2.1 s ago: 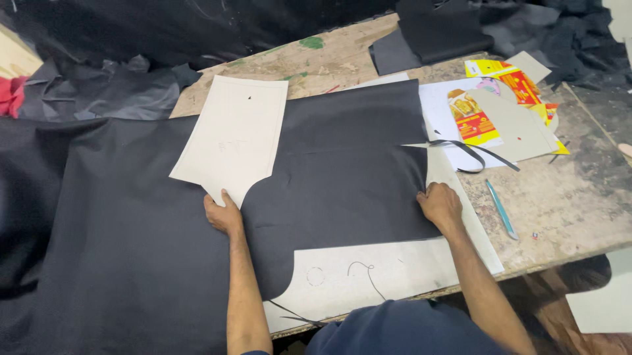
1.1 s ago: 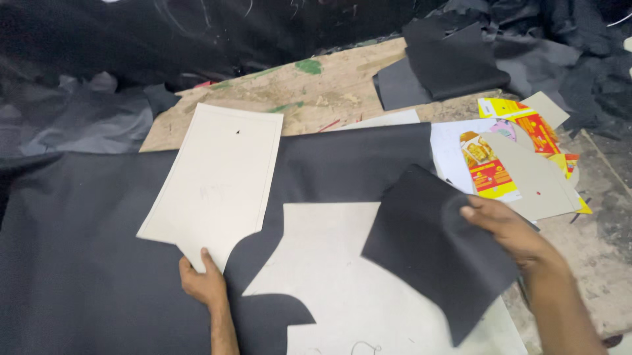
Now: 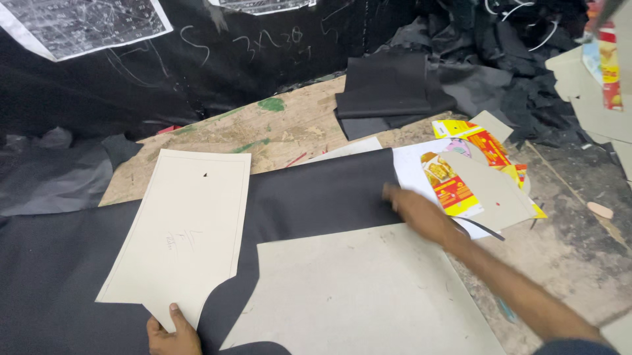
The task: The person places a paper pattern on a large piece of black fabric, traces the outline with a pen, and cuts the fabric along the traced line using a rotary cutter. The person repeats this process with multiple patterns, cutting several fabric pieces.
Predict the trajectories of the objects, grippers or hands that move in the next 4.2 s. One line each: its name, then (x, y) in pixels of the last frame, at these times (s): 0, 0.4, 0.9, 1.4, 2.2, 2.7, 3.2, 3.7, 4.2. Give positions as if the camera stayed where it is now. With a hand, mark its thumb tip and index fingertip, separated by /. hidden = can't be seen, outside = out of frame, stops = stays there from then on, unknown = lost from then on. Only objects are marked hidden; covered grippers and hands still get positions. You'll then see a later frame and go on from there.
large cream paper pattern: (185, 237) (181, 221) (558, 298) outside outside stops
large black fabric sheet: (69, 291) (69, 291) (69, 291) (69, 291) (69, 291) outside outside (80, 339) outside
left hand: (172, 307)/(165, 309) (180, 295)/(172, 290) outside outside outside outside outside outside outside
right hand: (401, 206)/(386, 193) outside outside outside outside/(573, 344) (389, 200)/(408, 188) (387, 193)/(409, 194) (390, 170)/(398, 181) (445, 301)/(458, 320)

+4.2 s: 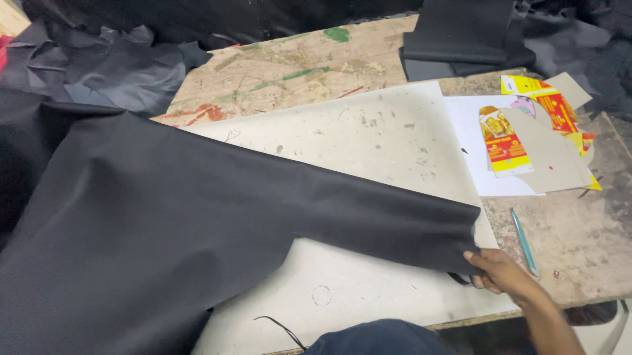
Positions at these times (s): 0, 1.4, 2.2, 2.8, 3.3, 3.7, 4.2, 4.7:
large black fabric sheet: (148, 237) (172, 216) (158, 223) stops
small angular cardboard pattern: (548, 153) (548, 153) (548, 153) (604, 142) (609, 141) (590, 138) (577, 139) outside
yellow and red printed card strip: (504, 141) (504, 141) (504, 141) (548, 134) (557, 134) (528, 144) stops
left hand: (74, 297)/(49, 301) (355, 178)/(351, 176) (376, 215)/(362, 185) (447, 237)/(443, 203) (442, 235)/(437, 201) stops
right hand: (467, 252)/(476, 271) (466, 233)/(484, 224) (467, 221)/(474, 205) (519, 164)/(526, 142) (530, 177)/(538, 149) (569, 159)/(587, 134) (596, 149)/(622, 136) outside

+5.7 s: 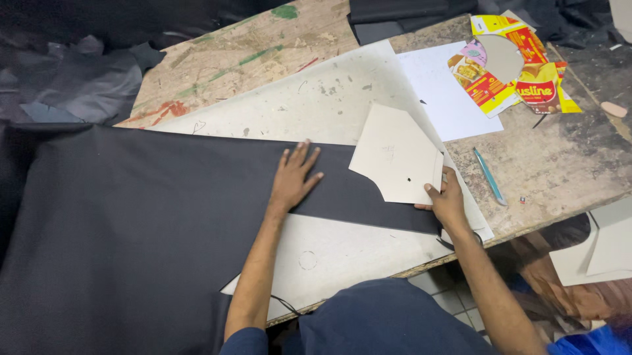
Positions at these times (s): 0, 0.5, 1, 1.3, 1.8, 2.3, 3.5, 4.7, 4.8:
small angular cardboard pattern: (397, 158) (381, 189) (379, 188) (381, 190) (382, 189) (384, 192) (416, 78) stops
curved cardboard pattern: (501, 57) (501, 57) (501, 57) (501, 57) (501, 57) (501, 57) (501, 51) (389, 186) (381, 188)
left hand: (326, 177)/(322, 150) (335, 204)/(338, 184) (346, 225)/(344, 198) (342, 230)/(344, 205) (340, 230)/(344, 206) (341, 230)/(343, 208) (357, 187)/(382, 161) (359, 191)/(360, 170) (361, 190)/(357, 166)
right hand: (426, 186)/(436, 167) (416, 163)/(419, 151) (383, 193)/(388, 164) (390, 204)/(386, 168) (395, 207)/(386, 169) (392, 209)/(386, 182) (483, 69)/(507, 58) (423, 182)/(414, 180) (432, 181)/(416, 178)

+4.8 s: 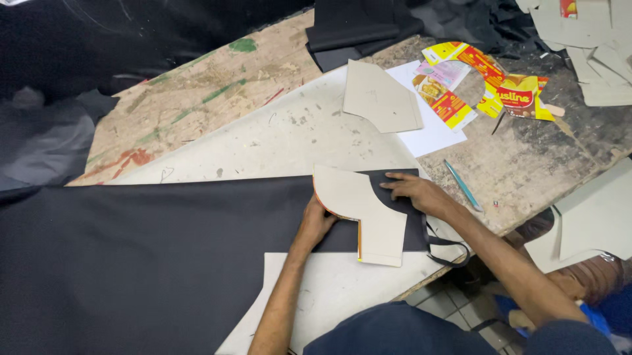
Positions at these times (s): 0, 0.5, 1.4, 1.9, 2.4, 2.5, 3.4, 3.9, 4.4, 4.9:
left hand: (344, 214)/(336, 190) (330, 218)/(307, 186) (338, 219)/(334, 183) (336, 218)/(335, 180) (337, 217)/(339, 182) (337, 216)/(339, 182) (365, 216)/(338, 178) (384, 215)/(352, 177) (373, 215)/(352, 177) (333, 216)/(333, 186)
right hand: (410, 195)/(395, 193) (365, 216)/(361, 193) (365, 220)/(366, 201) (366, 220)/(367, 201) (420, 236)/(408, 226) (429, 247)/(419, 235) (420, 247)/(426, 250) (420, 252)/(426, 253) (402, 262)/(401, 238) (404, 254)/(407, 233)

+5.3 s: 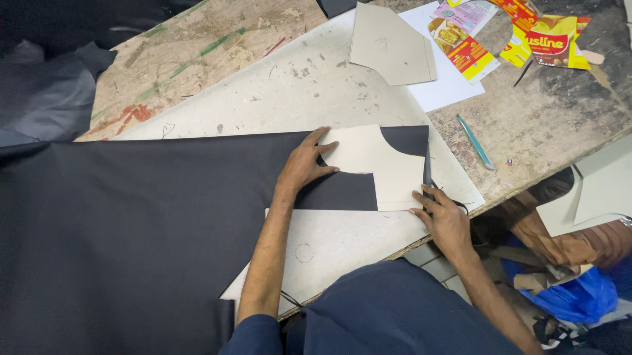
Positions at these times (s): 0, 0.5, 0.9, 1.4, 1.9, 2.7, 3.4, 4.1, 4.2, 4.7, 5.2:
curved cardboard pattern: (379, 161) (373, 157) (374, 156) (370, 155) (370, 157) (339, 44) (335, 41) (320, 40) (311, 36) (249, 114) (245, 168)
left hand: (337, 175)/(337, 144) (346, 176)/(343, 146) (209, 177)/(179, 161) (301, 192)/(300, 193) unknown
right hand: (411, 212)/(414, 195) (407, 206)/(415, 193) (406, 199)/(416, 188) (404, 197)/(398, 157) (404, 199)/(396, 151) (374, 68)/(377, 53) (486, 29)/(499, 2) (329, 81)/(345, 41) (325, 69)/(336, 47) (302, 130)/(286, 105) (284, 142)/(269, 134)

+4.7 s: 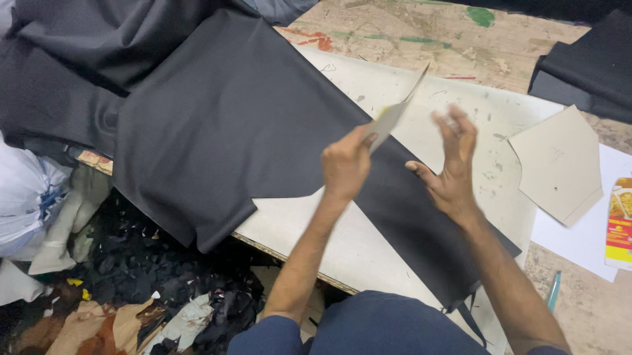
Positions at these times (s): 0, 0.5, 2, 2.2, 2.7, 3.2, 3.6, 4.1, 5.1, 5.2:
curved cardboard pattern: (395, 113) (351, 145) (357, 149) stops
left hand: (370, 140)/(372, 126) (322, 149)/(308, 134) (330, 185)/(326, 168) (330, 185)/(327, 168) (330, 185)/(327, 168) (329, 186)/(326, 168) (328, 185)/(325, 168) (323, 177)/(319, 156) (311, 114)/(320, 97) (338, 141)/(348, 123)
right hand: (419, 159)/(427, 132) (394, 155)/(390, 140) (424, 164)/(410, 154) (423, 163)/(410, 155) (381, 173)/(384, 149) (373, 173)/(385, 148) (379, 179)/(385, 150) (377, 174)/(386, 146) stops

